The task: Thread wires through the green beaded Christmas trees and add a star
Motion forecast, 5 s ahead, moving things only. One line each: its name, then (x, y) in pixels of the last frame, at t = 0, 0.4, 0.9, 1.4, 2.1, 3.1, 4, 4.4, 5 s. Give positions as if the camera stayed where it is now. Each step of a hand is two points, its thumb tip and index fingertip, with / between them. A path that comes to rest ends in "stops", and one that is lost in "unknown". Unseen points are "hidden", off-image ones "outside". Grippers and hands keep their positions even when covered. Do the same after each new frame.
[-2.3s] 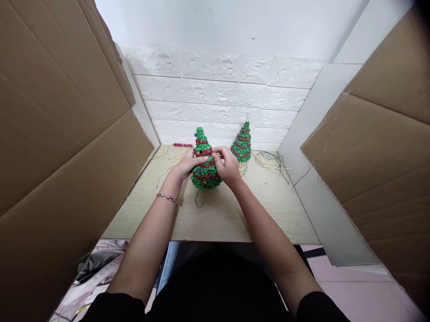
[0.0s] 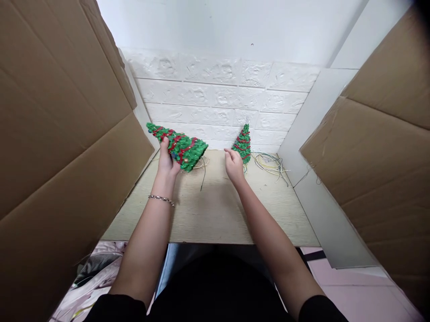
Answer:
green beaded Christmas tree with red garland: (180, 147) (175, 147) (179, 148) (180, 150) (181, 150) (184, 153) (193, 157) stops
thin yellow wire: (216, 150) (201, 165) (204, 164) (218, 157) (209, 222) (186, 204) (219, 159) (216, 157) (210, 155)
left hand: (167, 135)/(178, 136) (151, 135)/(168, 134) (160, 135)/(172, 136) (161, 136)/(176, 137) (161, 136)/(176, 137) (173, 139)/(182, 141) (195, 147)/(193, 146) stops
right hand: (228, 153)/(224, 149) (200, 176)/(197, 170) (207, 167)/(205, 163) (239, 150)/(230, 145) (200, 186)/(211, 191) (200, 204)/(198, 207) (212, 157)/(212, 158) (211, 157)/(212, 159) (211, 160)/(206, 159)

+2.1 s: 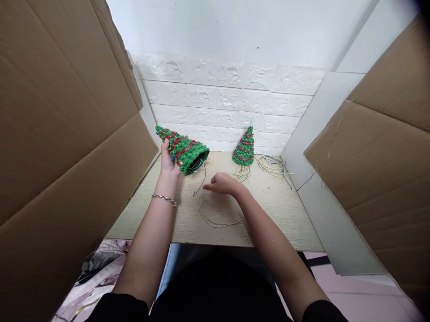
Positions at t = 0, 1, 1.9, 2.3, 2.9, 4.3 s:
green beaded Christmas tree with red garland: (185, 150) (188, 154) (196, 157) stops
thin yellow wire: (211, 223) (189, 205) (223, 161) (219, 158) (214, 157) (213, 157)
left hand: (166, 136)/(180, 138) (177, 140)/(186, 142) (199, 148)/(196, 147) (200, 148)/(197, 145) (202, 149)/(198, 148) (204, 148)/(196, 145)
right hand: (203, 187)/(213, 192) (203, 205)/(200, 208) (215, 158)/(215, 159) (215, 158)/(215, 160) (214, 161)/(209, 160) (211, 161)/(207, 156)

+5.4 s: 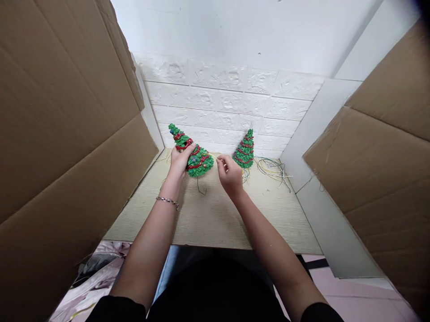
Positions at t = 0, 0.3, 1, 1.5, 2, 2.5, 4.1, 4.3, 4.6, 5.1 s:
green beaded Christmas tree with red garland: (193, 155) (196, 156) (198, 158) (201, 160) (198, 157) (200, 159) (202, 158) (194, 153) (203, 160) (206, 171)
thin yellow wire: (216, 155) (215, 155) (213, 163) (214, 161) (215, 159) (212, 165) (136, 171) (184, 165) (239, 158) (230, 182)
left hand: (197, 144)/(191, 145) (202, 147)/(195, 145) (208, 152)/(200, 149) (210, 154)/(203, 151) (203, 148)/(198, 145) (207, 153)/(201, 150) (199, 147)/(198, 148) (199, 146)/(200, 146) (196, 146)/(206, 148) (198, 157)/(215, 156)
right hand: (218, 160)/(216, 162) (219, 161)/(216, 162) (214, 164)/(210, 166) (212, 165)/(209, 161) (219, 160)/(214, 160) (207, 167)/(211, 169) (142, 172)/(142, 172) (203, 139)/(200, 139) (267, 147)/(268, 147) (227, 152)/(230, 151)

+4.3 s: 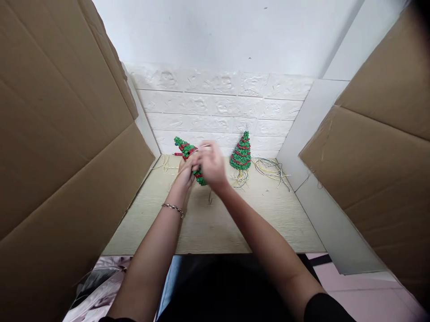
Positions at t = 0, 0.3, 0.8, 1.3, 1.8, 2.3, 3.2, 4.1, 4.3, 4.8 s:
green beaded Christmas tree with red garland: (192, 159) (201, 166) (205, 177) (199, 180) (196, 190) (198, 191) (196, 161) (197, 167) stops
thin yellow wire: (182, 172) (237, 161) (230, 186) (218, 186) (216, 164) (215, 180) (228, 175) (222, 179) (219, 179) (221, 167)
left hand: (196, 152)/(197, 152) (193, 152)/(203, 154) (197, 164)/(213, 161) (187, 167)/(207, 165) (186, 177)/(207, 178) (190, 177)/(208, 177) (182, 146)/(192, 149) (180, 145)/(189, 153) (183, 147)/(188, 154) (190, 150)/(189, 151)
right hand: (200, 145)/(198, 146) (264, 149)/(265, 149) (225, 157)/(228, 155) (218, 185)/(218, 188) (221, 166)/(227, 161) (218, 162)/(209, 169) (226, 158)/(226, 168) (215, 167)/(218, 177) (213, 171)/(215, 181) (225, 164)/(224, 166)

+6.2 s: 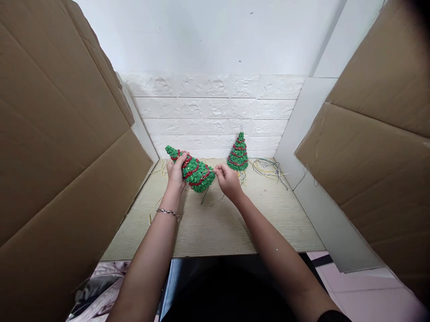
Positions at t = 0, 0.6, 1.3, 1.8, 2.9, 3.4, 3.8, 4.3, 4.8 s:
green beaded Christmas tree with red garland: (193, 171) (194, 171) (195, 173) (189, 168) (187, 169) (185, 169) (188, 170) (197, 172) (185, 168)
thin yellow wire: (214, 170) (212, 172) (209, 170) (206, 169) (205, 168) (209, 179) (209, 165) (209, 172) (209, 178)
left hand: (187, 154)/(186, 153) (188, 154)/(187, 153) (191, 155)/(189, 154) (179, 153)/(178, 156) (176, 153)/(175, 157) (171, 153)/(170, 159) (178, 153)/(177, 157) (198, 156)/(195, 155) (176, 151)/(176, 154)
right hand: (214, 169)/(215, 173) (211, 172)/(212, 175) (209, 176)/(201, 176) (211, 175)/(212, 177) (212, 174)/(212, 170) (216, 174)/(213, 178) (219, 167)/(218, 173) (211, 173)/(213, 179) (216, 170)/(214, 173)

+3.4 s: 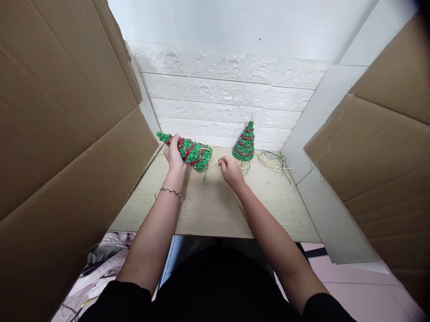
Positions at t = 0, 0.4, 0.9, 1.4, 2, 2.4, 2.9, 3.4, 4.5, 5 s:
green beaded Christmas tree with red garland: (190, 152) (193, 153) (203, 156) (191, 151) (191, 152) (191, 152) (196, 154) (200, 155) (197, 155) (200, 152)
thin yellow wire: (213, 165) (215, 150) (215, 157) (214, 163) (213, 162) (212, 161) (212, 159) hidden hidden hidden
left hand: (178, 134)/(176, 140) (185, 135)/(183, 139) (206, 139)/(202, 138) (183, 132)/(182, 136) (183, 132)/(181, 136) (184, 132)/(182, 138) (190, 134)/(189, 133) (199, 138)/(195, 135) (187, 135)/(189, 133) (186, 132)/(192, 133)
right hand: (220, 161)/(217, 164) (225, 153)/(224, 159) (217, 158)/(218, 165) (222, 156)/(219, 159) (215, 154)/(215, 165) (215, 157)/(213, 163) (214, 157)/(216, 166) (209, 162)/(218, 169) (218, 152)/(221, 169) (216, 153)/(218, 165)

